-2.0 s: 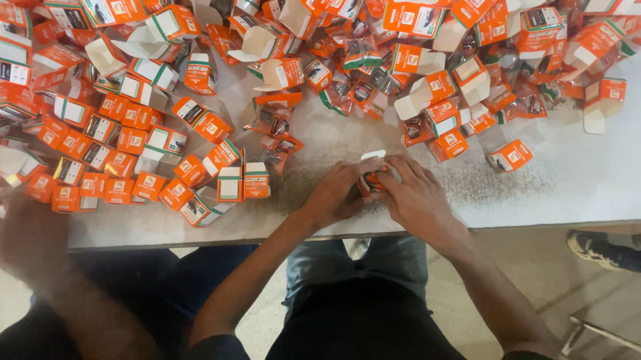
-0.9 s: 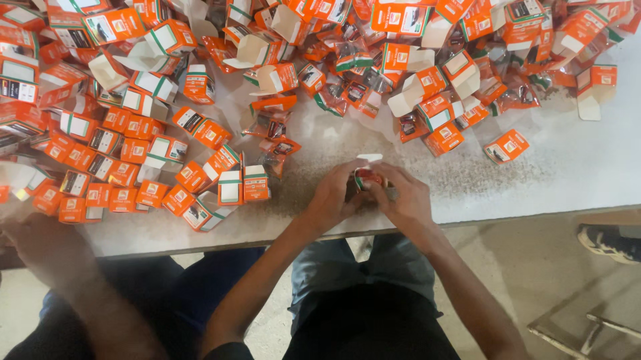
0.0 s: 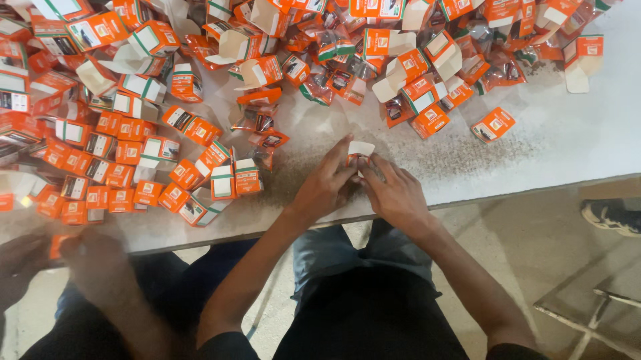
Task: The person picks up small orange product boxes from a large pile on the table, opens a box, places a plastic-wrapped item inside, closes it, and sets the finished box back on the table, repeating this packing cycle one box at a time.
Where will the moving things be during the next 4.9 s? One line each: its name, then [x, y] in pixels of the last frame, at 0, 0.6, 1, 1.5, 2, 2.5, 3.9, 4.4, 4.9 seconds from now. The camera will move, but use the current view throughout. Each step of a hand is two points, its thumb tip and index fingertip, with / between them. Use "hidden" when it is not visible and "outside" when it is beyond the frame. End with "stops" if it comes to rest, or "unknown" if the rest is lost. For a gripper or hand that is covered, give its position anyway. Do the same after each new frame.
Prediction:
small orange product box: [359, 166] [357, 172] [355, 169] [363, 175] [513, 96] stops
small orange product box: [443, 54] [443, 54] [443, 54] [443, 54] [443, 54] [362, 166] [378, 180] [379, 173] [374, 171]
plastic-wrapped item: [502, 70] [502, 70] [502, 70] [502, 70] [502, 70] [520, 42] [377, 183] [376, 178] hidden
left hand: [346, 186]/[357, 163] [346, 180]/[352, 175] [353, 182]/[350, 173] [352, 186]/[355, 175] [432, 107]/[418, 77] [371, 191]/[347, 145] [369, 204]/[370, 166] [375, 197]/[366, 161] [369, 190]/[364, 165]
right hand: [365, 185]/[360, 162] [366, 188]/[365, 169] [365, 180]/[364, 171] [370, 194]/[368, 182] [513, 131]/[525, 116] [524, 51]/[531, 32] [382, 181]/[382, 174] [368, 195]/[380, 166] [375, 192]/[378, 168]

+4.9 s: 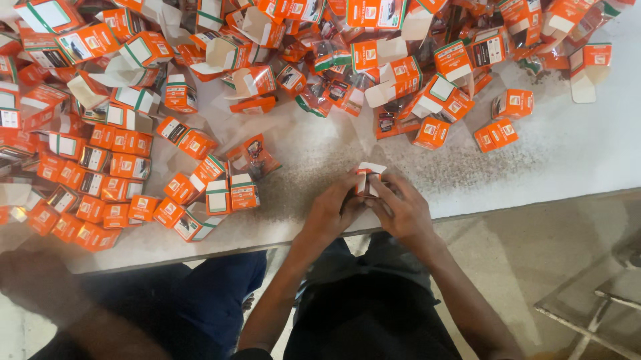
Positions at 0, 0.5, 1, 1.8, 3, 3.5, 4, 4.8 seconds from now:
small orange product box: [369, 182] [367, 181] [367, 189] [365, 188] [461, 157] stops
small orange product box: [374, 54] [374, 54] [374, 54] [374, 54] [374, 54] [357, 152] [362, 194] [361, 198]
plastic-wrapped item: hidden hidden hidden hidden [399, 194] [400, 192] [371, 192] [362, 201]
left hand: [364, 202]/[358, 176] [361, 199]/[363, 185] [360, 205]/[367, 195] [365, 208]/[364, 195] [364, 125]/[381, 91] [366, 168]/[360, 146] [373, 217]/[366, 177] [366, 222]/[367, 182]
right hand: [369, 203]/[373, 179] [370, 200]/[369, 182] [382, 201]/[377, 187] [377, 197]/[372, 189] [401, 205]/[398, 185] [393, 206]/[399, 183] [372, 207]/[379, 183] [364, 218]/[363, 193]

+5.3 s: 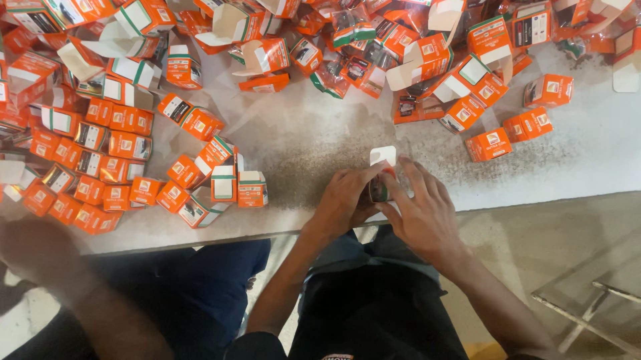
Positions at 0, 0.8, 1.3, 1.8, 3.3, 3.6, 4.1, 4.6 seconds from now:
small orange product box: [381, 180] [381, 192] [380, 185] [382, 184] [385, 192] [461, 150] [470, 148] [470, 148]
small orange product box: [460, 79] [460, 79] [460, 79] [460, 79] [460, 79] [460, 79] [346, 178] [346, 187]
plastic-wrapped item: [415, 106] [415, 106] [415, 106] [415, 106] [415, 106] [415, 106] [415, 106] [381, 152]
left hand: [382, 211]/[381, 166] [377, 215]/[384, 177] [373, 205]/[376, 178] [373, 206]/[379, 182] [376, 211]/[379, 202] [367, 203]/[369, 178] [365, 194]/[335, 157] [367, 210]/[344, 170]
right hand: [381, 206]/[386, 175] [369, 213]/[380, 181] [380, 205]/[385, 182] [381, 205]/[384, 188] [388, 208]/[391, 199] [447, 140]/[462, 112] [375, 173]/[374, 166] [396, 162]/[391, 144]

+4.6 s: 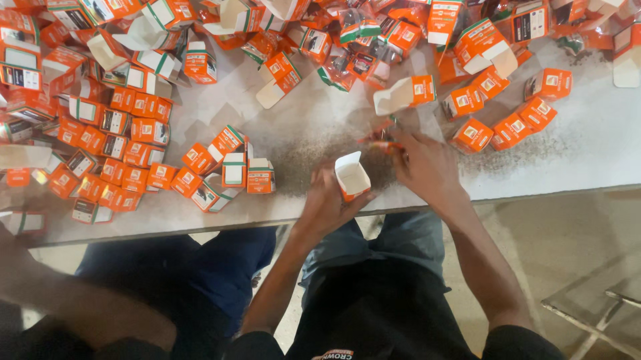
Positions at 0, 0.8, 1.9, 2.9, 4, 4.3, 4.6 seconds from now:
small orange product box: [352, 177] [371, 188] [374, 192] [367, 186] [369, 184] [365, 186] [369, 191]
plastic-wrapped item: [386, 143] [369, 181] [370, 192] [364, 185] hidden hidden hidden
left hand: [371, 197]/[349, 157] [366, 202]/[367, 165] [366, 209]/[366, 168] [369, 201]/[357, 166] [361, 204]/[365, 184] [361, 198]/[353, 195] [360, 203]/[365, 197]
right hand: [400, 152]/[395, 134] [376, 205]/[380, 186] [372, 221]/[370, 178] [352, 220]/[360, 176] [372, 203]/[369, 185] [374, 199]/[375, 189] [375, 207]/[386, 200]

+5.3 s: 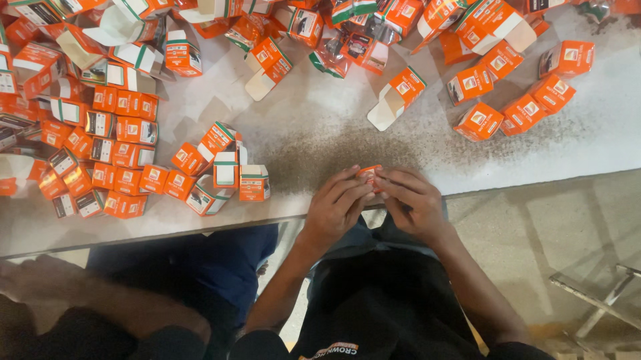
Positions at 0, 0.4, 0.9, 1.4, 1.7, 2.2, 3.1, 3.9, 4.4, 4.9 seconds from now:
small orange product box: [370, 179] [371, 180] [369, 178] [363, 172] [362, 171] [361, 172] [535, 66] [542, 60] stops
small orange product box: [398, 97] [398, 97] [398, 97] [398, 97] [398, 97] [398, 97] [369, 110] [352, 171] [360, 175] [363, 171]
plastic-wrapped item: [365, 52] [365, 52] [365, 52] [365, 52] [365, 52] [365, 52] hidden [367, 91] [398, 184] [362, 169]
left hand: [370, 194]/[368, 186] [368, 203]/[367, 195] [369, 193]/[361, 197] [356, 185]/[352, 185] [347, 189]/[346, 177] [353, 199]/[345, 194] [369, 96]/[373, 87] [372, 186]/[346, 151] [372, 197]/[354, 151] [378, 192]/[357, 151]
right hand: [384, 191]/[377, 178] [387, 196]/[380, 187] [388, 192]/[380, 181] [367, 190]/[371, 179] [368, 189]/[363, 177] [374, 201]/[358, 182] [517, 96]/[507, 70] [379, 110]/[366, 79] [402, 190]/[415, 162] [372, 204]/[372, 166]

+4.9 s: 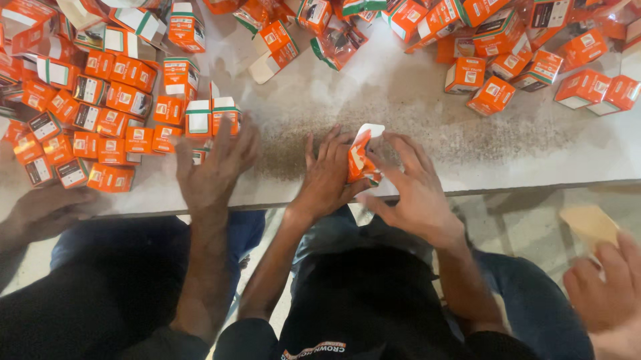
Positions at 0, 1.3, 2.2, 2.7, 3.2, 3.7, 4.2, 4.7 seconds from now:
small orange product box: [363, 160] [371, 161] [372, 155] [372, 163] [372, 160] [377, 159] [536, 122] [536, 122]
small orange product box: [273, 50] [273, 50] [273, 50] [273, 50] [273, 50] [273, 50] [275, 40] [320, 141]
plastic-wrapped item: [338, 44] [338, 44] [338, 44] [338, 44] [338, 44] [338, 44] [338, 44] [351, 98]
left hand: [372, 185]/[355, 143] [367, 181]/[356, 145] [361, 181]/[366, 153] [358, 179]/[359, 172] [367, 180]/[367, 171] [374, 180]/[371, 170] [283, 63]/[264, 45] [302, 141]/[306, 137]
right hand: [367, 195]/[371, 156] [367, 163]/[366, 153] [379, 188]/[373, 161] [380, 181]/[387, 180] [376, 177]/[373, 165] [376, 183]/[379, 170] [407, 147]/[410, 136] [360, 124]/[344, 93]

